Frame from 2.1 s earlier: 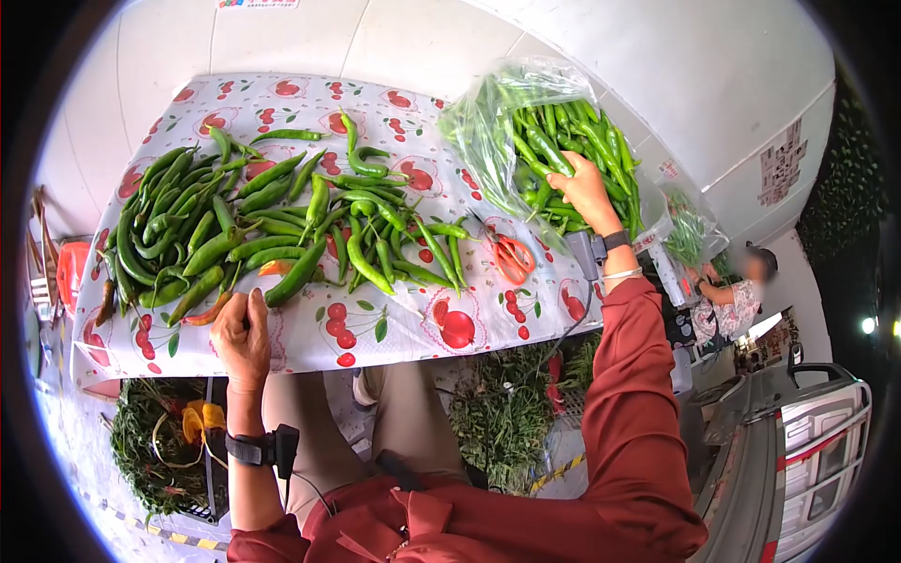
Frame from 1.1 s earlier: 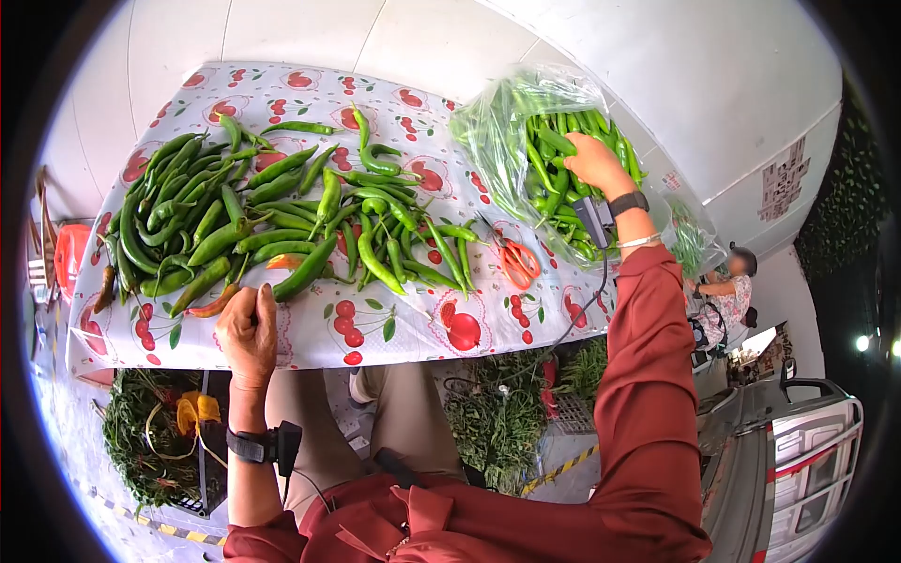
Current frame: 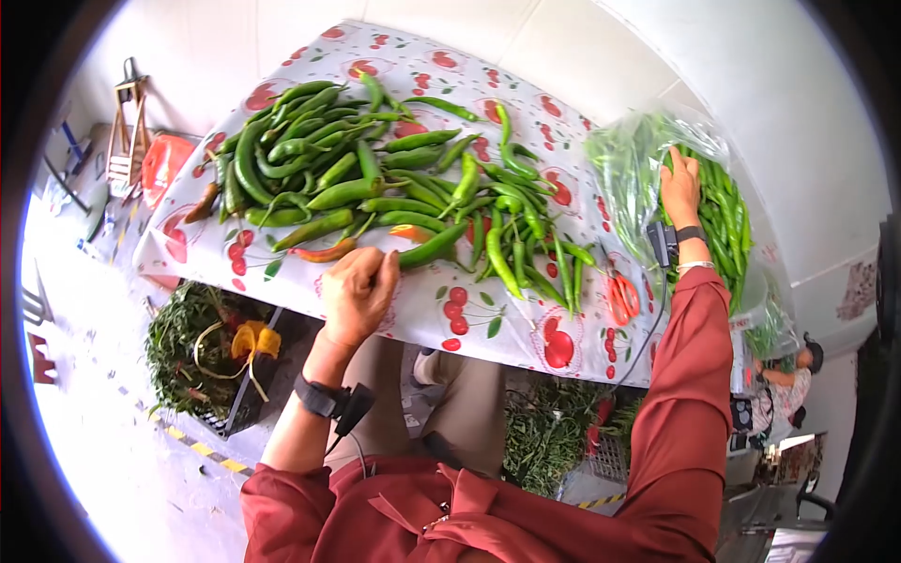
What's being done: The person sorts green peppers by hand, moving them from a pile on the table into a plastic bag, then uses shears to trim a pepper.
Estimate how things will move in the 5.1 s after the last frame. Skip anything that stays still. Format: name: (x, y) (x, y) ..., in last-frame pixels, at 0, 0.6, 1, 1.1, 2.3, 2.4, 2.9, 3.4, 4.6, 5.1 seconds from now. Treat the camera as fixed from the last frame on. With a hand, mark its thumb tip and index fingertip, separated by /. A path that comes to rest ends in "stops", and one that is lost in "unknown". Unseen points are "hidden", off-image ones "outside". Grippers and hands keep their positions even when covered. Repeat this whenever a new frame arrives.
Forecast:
thick dark green pepper: (667, 166) (671, 210) (672, 244) stops
left hand: (393, 254)/(373, 278) (394, 253)/(373, 276) (392, 253)/(375, 276) (389, 253)/(378, 274) (395, 255)/(374, 278) (396, 255)/(375, 278) (395, 256)/(377, 276) (397, 256)/(377, 277) (364, 251)/(361, 237) (344, 245)/(337, 224)
right hand: (663, 167)/(669, 146) (658, 199)/(664, 187) (573, 321)/(572, 339) (566, 321)/(570, 340) (564, 324)/(567, 343) (565, 324)/(567, 342) (565, 323)/(566, 340) (562, 326)/(566, 345) (610, 323)/(610, 322) (617, 305)/(622, 296)

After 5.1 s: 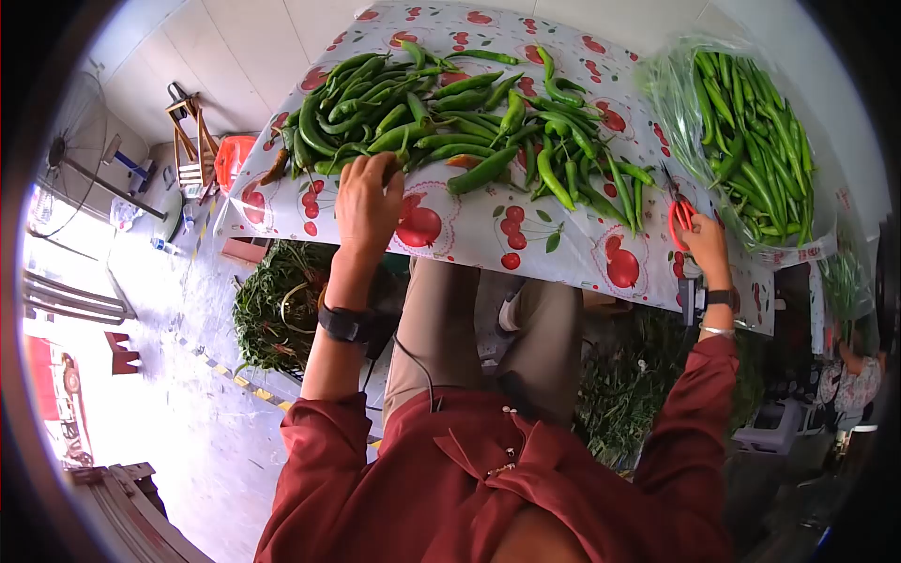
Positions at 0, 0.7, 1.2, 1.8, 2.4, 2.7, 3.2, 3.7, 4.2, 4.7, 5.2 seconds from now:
red-handled scissors: (679, 210) (694, 227) (488, 269) (451, 292) (427, 295) (425, 295) (417, 295) (440, 269) (448, 291) (432, 293) (422, 294)
orange-green pepper with red tip: (398, 184) (392, 191) (394, 228) (359, 273) (350, 279) (351, 281) (351, 284) (339, 286) (360, 279) (364, 284) (356, 288)
left hand: (399, 176)/(391, 159) (370, 215)/(367, 198) (375, 245)/(361, 222) (328, 270)/(338, 248) (321, 278)/(331, 260) (323, 281)/(335, 263) (327, 281)/(337, 265) (322, 291)/(328, 269) (338, 284)/(347, 260) (344, 283)/(353, 264) (336, 286)/(346, 270)
right hand: (685, 231)/(690, 222) (664, 234)/(665, 235) (481, 303)/(493, 282) (453, 323)/(466, 287) (424, 321)/(453, 294) (423, 321)/(455, 301) (416, 318)/(441, 295) (440, 290)/(461, 278) (456, 331)/(468, 284) (437, 323)/(452, 285) (433, 316)/(449, 290)

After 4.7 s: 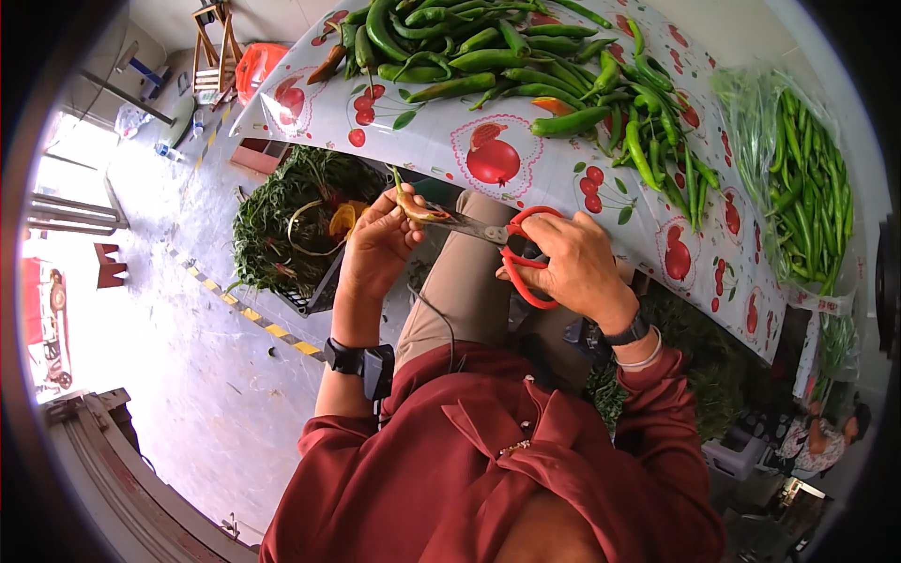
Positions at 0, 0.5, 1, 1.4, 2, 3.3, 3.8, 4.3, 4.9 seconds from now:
red-handled scissors: (504, 238) (490, 237) (487, 236) (514, 217) (690, 258) (502, 225) (483, 226) (459, 220) (480, 235)
orange-green pepper with red tip: (420, 211) (405, 214) (406, 216) (390, 209) (480, 170) (414, 203) (411, 209) (377, 216) (376, 206)
left hand: (395, 206)/(409, 186) (382, 208)/(397, 191) (385, 208)/(398, 191) (369, 210)/(376, 189) (456, 170)/(462, 143) (388, 199)/(402, 178) (386, 203)/(399, 184) (361, 220)/(367, 202) (358, 213)/(364, 190)
right hand: (503, 273)/(524, 234) (496, 264)/(518, 238) (495, 260)/(509, 233) (515, 240)/(537, 226) (672, 267)/(687, 266) (505, 255)/(524, 224) (486, 253)/(509, 212) (467, 242)/(484, 222) (480, 273)/(501, 229)

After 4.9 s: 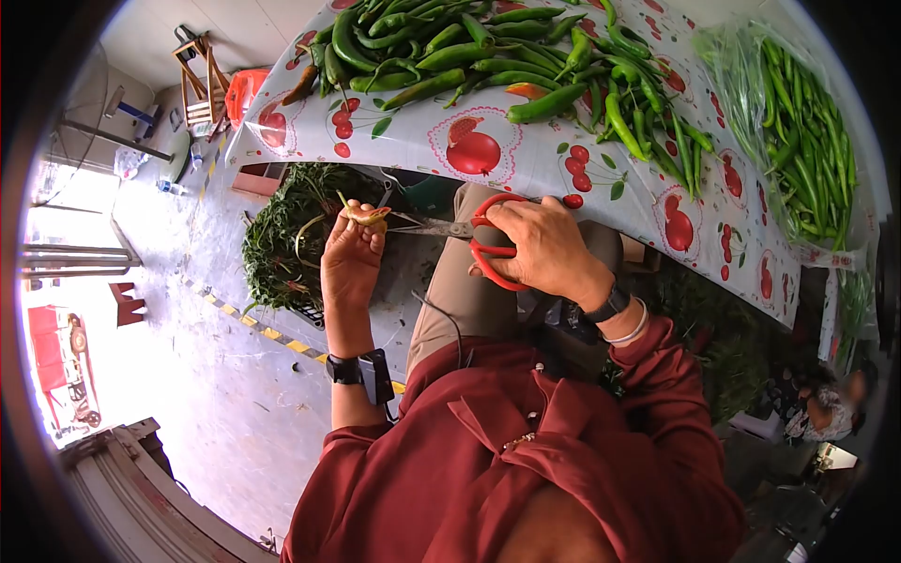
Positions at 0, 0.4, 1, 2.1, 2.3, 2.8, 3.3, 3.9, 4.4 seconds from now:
red-handled scissors: (467, 231) (458, 228) (451, 230) (468, 227) (473, 231) (524, 216) (728, 201) (719, 195) (719, 196)
orange-green pepper with red tip: (366, 215) (378, 217) (373, 221) (368, 220) (372, 219) (380, 214) (465, 113) (521, 87) (528, 88)
left hand: (349, 225)/(353, 201) (359, 222)/(366, 201) (355, 224)/(363, 204) (354, 227)/(356, 207) (357, 226)/(357, 205) (359, 214)/(366, 195) (466, 115)/(462, 102) (509, 100)/(495, 77) (517, 103)/(505, 75)
right hand: (472, 268)/(489, 222) (466, 259)/(479, 220) (460, 254)/(475, 225) (466, 255)/(497, 238) (471, 259)/(503, 242) (520, 242)/(542, 225) (717, 216)/(727, 205) stops

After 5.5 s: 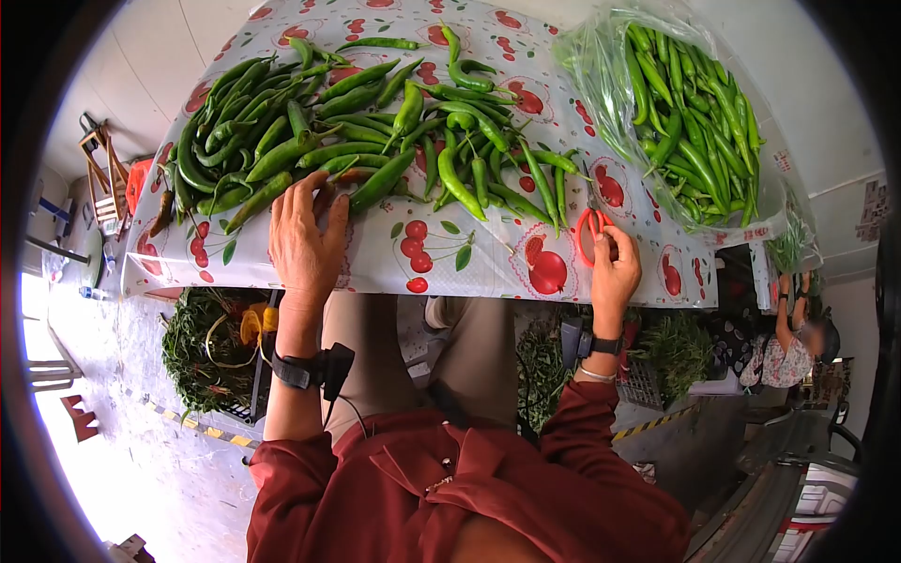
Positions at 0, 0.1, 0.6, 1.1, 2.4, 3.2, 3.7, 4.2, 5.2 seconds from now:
short green pepper: (555, 160) (555, 160) (555, 160) (555, 160) (556, 141) (672, 97) (686, 101) hidden hidden
slim green pepper: (560, 193) (560, 193) (560, 193) (560, 193) (560, 188) (653, 136) (604, 192) (604, 192) (697, 117)
right hand: (602, 237)/(608, 229) (602, 237)/(608, 228) (602, 237)/(608, 228) (602, 237)/(607, 228) (562, 167)/(572, 164) (678, 133)/(686, 124) (694, 110)/(705, 101) (648, 157)/(654, 151) (702, 127)/(707, 126)

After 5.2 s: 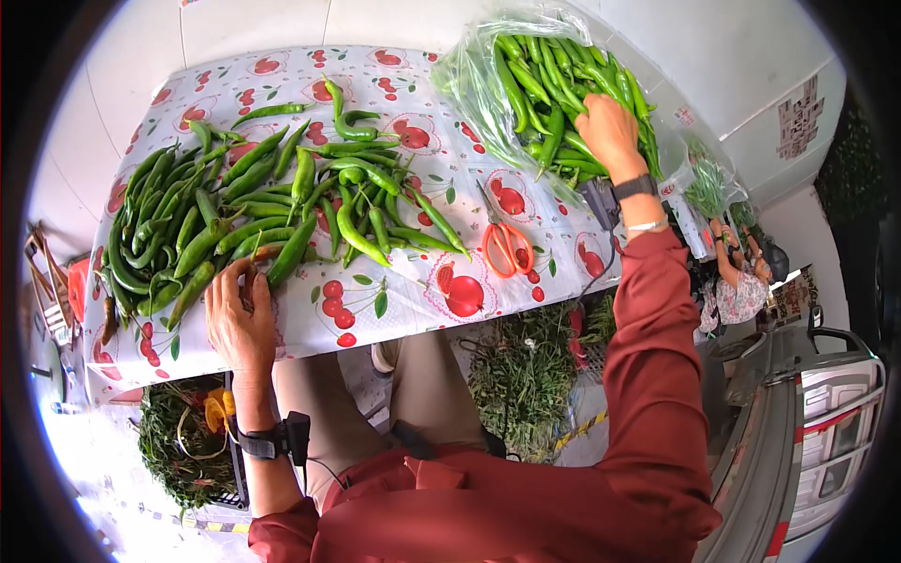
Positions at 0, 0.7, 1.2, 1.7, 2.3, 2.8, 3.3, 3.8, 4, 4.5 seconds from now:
bunch of bright green peppers: (353, 235) (353, 235) (365, 220) (392, 151) (444, 145) (443, 191) (432, 224) (447, 211) (420, 230) (407, 254)
right hand: (583, 113)/(589, 111) (486, 112)/(486, 106) (381, 244)/(373, 187) (398, 169)/(399, 143) (434, 170)/(442, 161) (447, 211)/(457, 189) (447, 238)/(451, 223) (440, 239)/(437, 225) (424, 249)/(424, 230) (422, 265)/(422, 237)

